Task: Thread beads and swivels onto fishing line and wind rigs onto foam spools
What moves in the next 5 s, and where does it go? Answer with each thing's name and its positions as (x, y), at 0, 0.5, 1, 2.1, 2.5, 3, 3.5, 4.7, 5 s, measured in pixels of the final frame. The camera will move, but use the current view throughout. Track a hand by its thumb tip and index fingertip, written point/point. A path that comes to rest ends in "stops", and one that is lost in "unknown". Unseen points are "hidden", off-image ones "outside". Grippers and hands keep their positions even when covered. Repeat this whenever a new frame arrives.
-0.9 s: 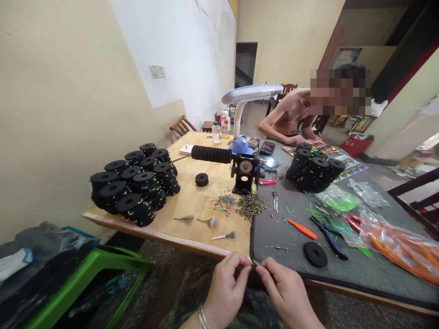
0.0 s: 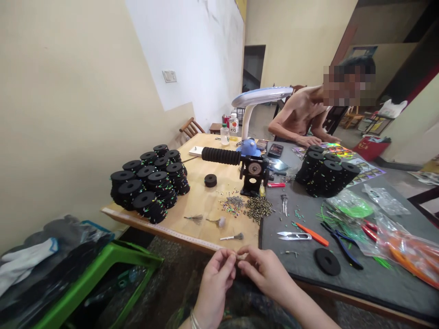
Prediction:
fishing line rig with beads: (289, 252) (280, 255) (270, 252) (253, 249) (250, 248) (249, 247) (216, 246) (234, 252) (231, 252)
left hand: (237, 254)/(235, 259) (197, 256)/(199, 265) (216, 280)/(217, 288) (205, 273)/(209, 260) (203, 269)/(207, 254) (202, 267)/(206, 247) (202, 262)/(206, 242) (205, 262)/(207, 244) (206, 262)/(207, 244)
right hand: (241, 262)/(236, 261) (238, 255)/(237, 261) (229, 249)/(228, 257) (214, 245)/(215, 251) (212, 244)/(214, 249) (211, 243)/(213, 248) (226, 245)/(225, 251) (249, 252)/(246, 257) (244, 251)/(243, 258)

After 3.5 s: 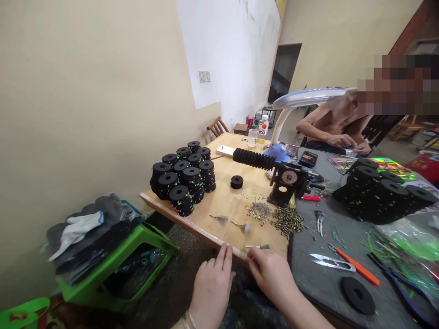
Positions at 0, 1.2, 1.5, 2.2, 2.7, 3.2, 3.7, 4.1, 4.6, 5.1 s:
fishing line rig with beads: (241, 253) (259, 265) (257, 264) (251, 261) (250, 260) (250, 260) (271, 272) (273, 275) stops
left hand: (226, 267)/(231, 247) (229, 267)/(231, 249) (229, 268)/(231, 249) (230, 268)/(232, 248) (231, 271)/(231, 247) (231, 268)/(232, 248) (267, 277)/(272, 283) (269, 270)/(267, 280) (266, 267)/(264, 277) (270, 271)/(268, 281)
right hand: (252, 256)/(250, 261) (276, 269)/(273, 273) (272, 267)/(269, 274) (269, 269)/(264, 272) (268, 267)/(264, 271) (268, 267)/(264, 272) (272, 278)/(280, 286) (283, 285)/(283, 288) (291, 283)/(286, 283) (284, 275)/(279, 279)

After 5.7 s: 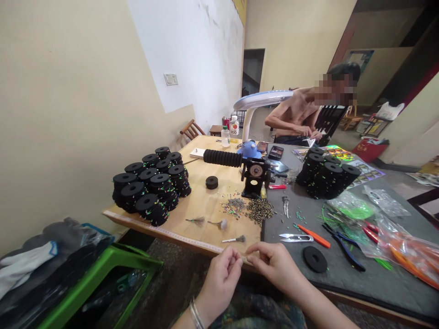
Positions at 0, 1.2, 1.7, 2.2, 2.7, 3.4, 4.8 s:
fishing line rig with beads: (245, 258) (246, 259) (253, 260) (264, 265) (271, 266) (275, 270) (278, 271)
left hand: (242, 257)/(241, 267) (241, 257)/(240, 267) (242, 260)/(241, 270) (264, 263)/(263, 265) (269, 266)/(268, 271) (272, 270)/(271, 280) (277, 269)/(271, 275)
right hand: (252, 257)/(247, 257) (254, 256)/(250, 260) (264, 255)/(252, 249) (270, 264)/(257, 255) (280, 265)/(278, 273) (287, 271)/(286, 279) (292, 274)/(291, 280)

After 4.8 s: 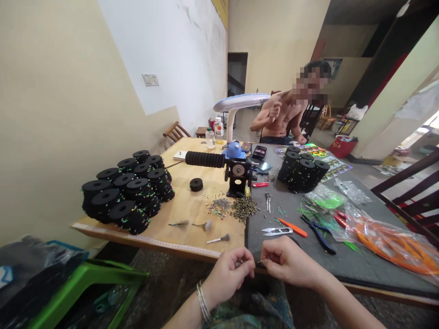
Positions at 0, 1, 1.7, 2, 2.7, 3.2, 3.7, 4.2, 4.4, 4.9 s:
black foam spool: (293, 242) (293, 242) (293, 242) (293, 242) (293, 242) (293, 242) (293, 242) (289, 250) (282, 263) (257, 283)
fishing line rig with beads: (259, 263) (259, 263) (259, 263) (258, 262) (260, 264) (261, 264) hidden hidden hidden (249, 281)
left hand: (257, 261)/(253, 268) (255, 262)/(253, 271) (257, 261)/(256, 270) (255, 261)/(255, 269) (259, 264)/(256, 270) (260, 264)/(258, 270) (256, 277)/(253, 286) (243, 307)/(246, 311) (242, 313)/(247, 312) (250, 288)/(249, 258)
right hand: (271, 264)/(270, 270) (270, 264)/(269, 270) (268, 265)/(268, 270) (268, 263)/(267, 269) (268, 264)/(269, 269) (267, 265)/(270, 272) (282, 251)/(277, 251) (288, 245)/(292, 244) (281, 251)/(277, 247) (256, 262)/(248, 269)

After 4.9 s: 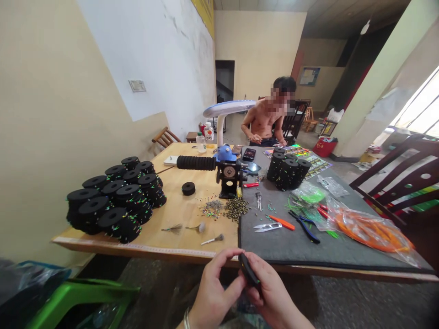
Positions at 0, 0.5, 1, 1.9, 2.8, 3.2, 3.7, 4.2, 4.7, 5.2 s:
black foam spool: (249, 271) (236, 259) (237, 270) (237, 267) (243, 277) (241, 273) (242, 281) (242, 280) (241, 289) (235, 287)
fishing line rig with beads: (242, 273) (246, 270) (244, 269) (243, 275) (245, 281) (243, 279) (244, 284) (244, 281) (245, 291) (244, 289)
left hand: (244, 280)/(242, 252) (239, 271)/(232, 243) (244, 282)/(241, 260) (243, 272)/(238, 258) (242, 284)/(240, 280) (245, 283)/(242, 275) (245, 283)/(237, 286) (240, 275)/(240, 280) (241, 289)/(240, 286) (239, 289)/(238, 281)
right hand: (249, 255)/(241, 263) (246, 254)/(235, 262) (249, 268)/(250, 279) (250, 284)/(250, 293) (247, 280)/(248, 284) (246, 283)/(243, 283) (246, 290)/(242, 284) (248, 288)/(241, 282) (242, 305)/(241, 287) (251, 281)/(251, 289)

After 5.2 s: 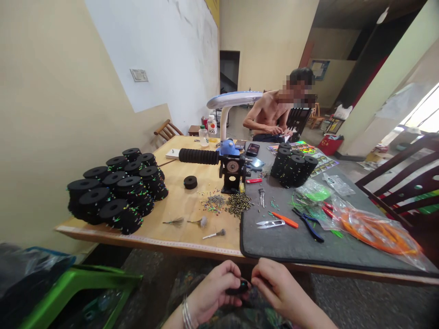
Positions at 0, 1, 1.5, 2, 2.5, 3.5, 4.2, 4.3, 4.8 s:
black foam spool: (239, 287) (247, 280) (246, 284) (245, 284) (243, 284) (223, 274) (220, 270) (219, 269) (223, 266)
fishing line rig with beads: (246, 285) (248, 277) (247, 278) (245, 278) (244, 279) (225, 271) (221, 266) (221, 265) (226, 263)
left hand: (240, 285)/(239, 277) (251, 288)/(248, 270) (251, 282)/(251, 275) (246, 283)/(249, 280) (242, 279)/(247, 277) (223, 271)/(226, 267) (219, 267)/(223, 264) (218, 265)/(222, 262) (224, 267)/(227, 255)
right hand: (253, 278)/(252, 285) (253, 265)/(252, 273) (251, 270)/(250, 279) (249, 268)/(250, 278) (258, 256)/(257, 260) (220, 216)/(218, 217) (220, 213)/(219, 215) (223, 215)/(223, 219) (229, 252)/(227, 260)

